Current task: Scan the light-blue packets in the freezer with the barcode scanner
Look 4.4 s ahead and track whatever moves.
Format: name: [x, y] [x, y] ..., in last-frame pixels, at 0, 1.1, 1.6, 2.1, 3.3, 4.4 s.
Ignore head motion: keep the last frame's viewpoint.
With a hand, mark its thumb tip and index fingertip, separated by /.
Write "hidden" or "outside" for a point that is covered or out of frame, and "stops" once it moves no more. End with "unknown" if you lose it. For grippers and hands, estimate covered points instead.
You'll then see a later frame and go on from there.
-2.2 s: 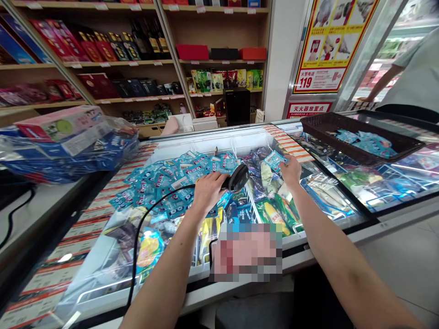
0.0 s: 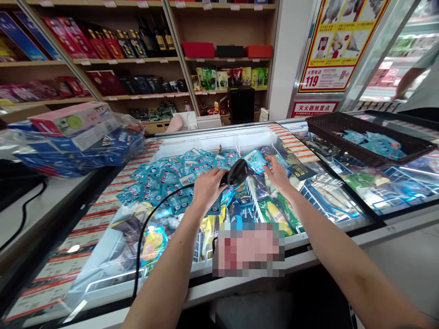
black corded barcode scanner: [235, 174] [226, 169] [225, 170] [223, 173] [229, 177] [235, 180]
light-blue packet: [257, 162] [279, 162] [279, 161] [281, 164] [281, 164] hidden
light-blue packet: hidden hidden hidden [244, 167] [264, 171] [262, 164]
left hand: [226, 184]/[228, 174] [218, 179]/[219, 169] [216, 180]/[216, 170] [213, 181]/[214, 171] [218, 186]/[221, 176] [225, 188]/[227, 179]
right hand: [265, 166]/[264, 159] [278, 165]/[286, 157] [279, 166]/[281, 158] [252, 174]/[248, 164] [264, 171]/[272, 162] [270, 167]/[274, 165]

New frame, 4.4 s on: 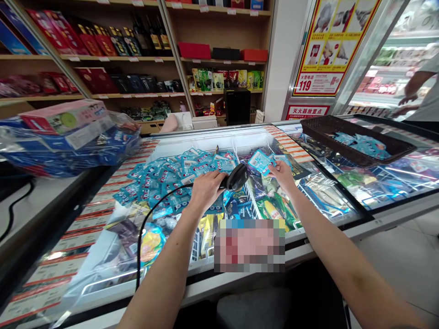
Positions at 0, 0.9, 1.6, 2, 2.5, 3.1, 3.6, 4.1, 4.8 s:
black corded barcode scanner: [235, 178] [228, 175] [220, 171] [210, 167] [203, 172] [209, 175] [209, 175] [213, 175] [221, 179]
light-blue packet: [261, 163] [274, 165] [276, 160] [276, 162] [283, 164] stops
light-blue packet: hidden hidden hidden hidden [226, 168] [233, 171] [242, 168] [252, 170] [249, 166]
left hand: [226, 186]/[227, 177] [219, 184]/[221, 174] [212, 181]/[212, 171] [204, 178]/[202, 168] [194, 182]/[195, 172] [198, 186]/[200, 175] [198, 187]/[201, 175] [202, 185]/[204, 175] [210, 188]/[213, 178]
right hand: [268, 165]/[272, 164] [281, 165]/[283, 161] [281, 166]/[285, 159] [271, 167]/[271, 159] [234, 175]/[231, 167] [239, 171]/[239, 166] [244, 173]/[242, 165] [259, 164]/[262, 168] [258, 165]/[263, 165]

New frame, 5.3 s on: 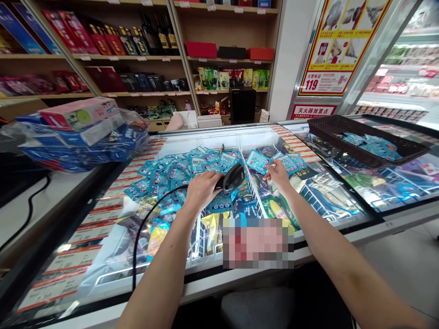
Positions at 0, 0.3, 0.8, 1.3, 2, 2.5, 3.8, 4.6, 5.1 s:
black corded barcode scanner: [231, 178] [232, 178] [231, 178] [226, 175] [226, 175] [224, 171] [221, 172] [225, 176] [227, 177]
light-blue packet: [258, 163] [258, 163] [259, 163] [273, 160] [276, 164] stops
left hand: [221, 188]/[223, 177] [222, 188]/[224, 178] [220, 187]/[222, 176] [215, 185]/[218, 174] [216, 185]/[219, 174] [214, 181]/[215, 170] [211, 183]/[213, 171] [215, 186]/[217, 175] [217, 187]/[220, 176]
right hand: [266, 164]/[269, 164] [266, 164]/[268, 164] [267, 164]/[269, 161] [281, 160]/[288, 156] [273, 169]/[274, 164] [262, 169]/[260, 161] [255, 174]/[255, 167] [260, 168]/[261, 161] [259, 168]/[261, 162]

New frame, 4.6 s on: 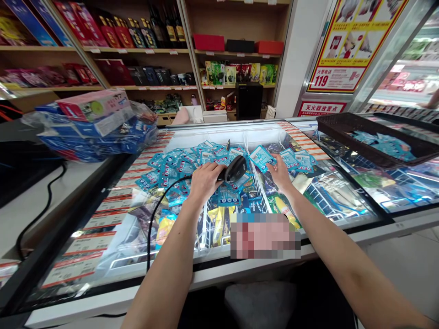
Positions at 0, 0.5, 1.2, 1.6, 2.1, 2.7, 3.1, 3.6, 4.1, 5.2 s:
black corded barcode scanner: [233, 170] [235, 171] [233, 170] [230, 167] [229, 167] [220, 162] [217, 162] [217, 162] [218, 162] [231, 168]
light-blue packet: [261, 159] [261, 158] [261, 161] [280, 159] [281, 158] [283, 157] [281, 159] [281, 159] [281, 159] hidden
light-blue packet: hidden hidden hidden hidden hidden [238, 178] [236, 179] [250, 169] [255, 171] [259, 160]
left hand: [223, 179]/[226, 169] [225, 180]/[228, 169] [223, 179]/[226, 169] [220, 177]/[222, 166] [219, 177]/[221, 166] [211, 172]/[212, 163] [210, 171]/[209, 162] [209, 173]/[209, 162] [210, 172]/[209, 162] [220, 178]/[222, 168]
right hand: [268, 163]/[269, 157] [267, 163]/[269, 157] [269, 163]/[270, 155] [285, 162]/[289, 157] [283, 163]/[288, 158] [274, 163]/[275, 155] [251, 185]/[241, 178] [256, 176]/[253, 173] [259, 172]/[258, 171] [267, 162]/[272, 159]

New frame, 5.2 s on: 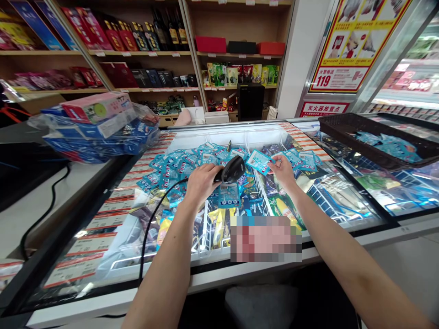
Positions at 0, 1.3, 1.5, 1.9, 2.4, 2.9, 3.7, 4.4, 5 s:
black corded barcode scanner: [231, 170] [235, 173] [235, 173] [229, 167] [222, 168] [206, 164] [210, 166] [212, 168] [216, 169]
light-blue packet: [259, 162] [261, 161] [266, 157] [286, 160] [285, 159] [289, 162] stops
light-blue packet: [230, 194] [230, 194] [230, 194] [230, 194] [230, 194] [230, 194] [230, 190] [247, 184] [255, 172]
left hand: [221, 180]/[223, 169] [225, 183]/[227, 172] [224, 182]/[227, 171] [218, 177]/[221, 166] [212, 177]/[214, 167] [198, 176]/[198, 165] [200, 177]/[201, 166] [203, 178]/[204, 168] [207, 179]/[208, 169]
right hand: [268, 163]/[273, 160] [269, 163]/[275, 160] [274, 160]/[276, 154] [296, 161]/[295, 155] [281, 166]/[282, 162] [264, 170]/[261, 166] [244, 201]/[235, 189] [247, 191]/[248, 176] [259, 173]/[261, 168]

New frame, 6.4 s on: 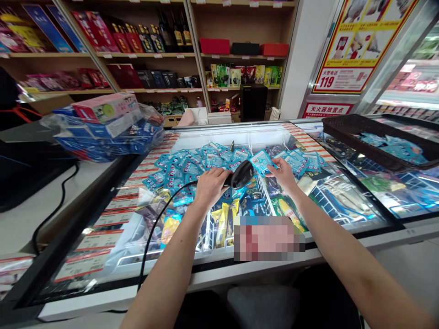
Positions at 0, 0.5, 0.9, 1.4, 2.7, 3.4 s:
black corded barcode scanner: [239, 175] [240, 176] [236, 174] [225, 167] [217, 165] [225, 168]
light-blue packet: [262, 163] [261, 163] [268, 160] [281, 162] [285, 161] [285, 161]
left hand: [228, 185]/[231, 174] [229, 185]/[231, 174] [225, 184]/[228, 172] [216, 178]/[217, 168] [210, 175]/[209, 166] [217, 177]/[217, 169]
right hand: [268, 166]/[271, 163] [268, 166]/[271, 163] [275, 162]/[278, 158] [275, 167]/[276, 162] [258, 179]/[255, 179] [263, 170]/[266, 171]

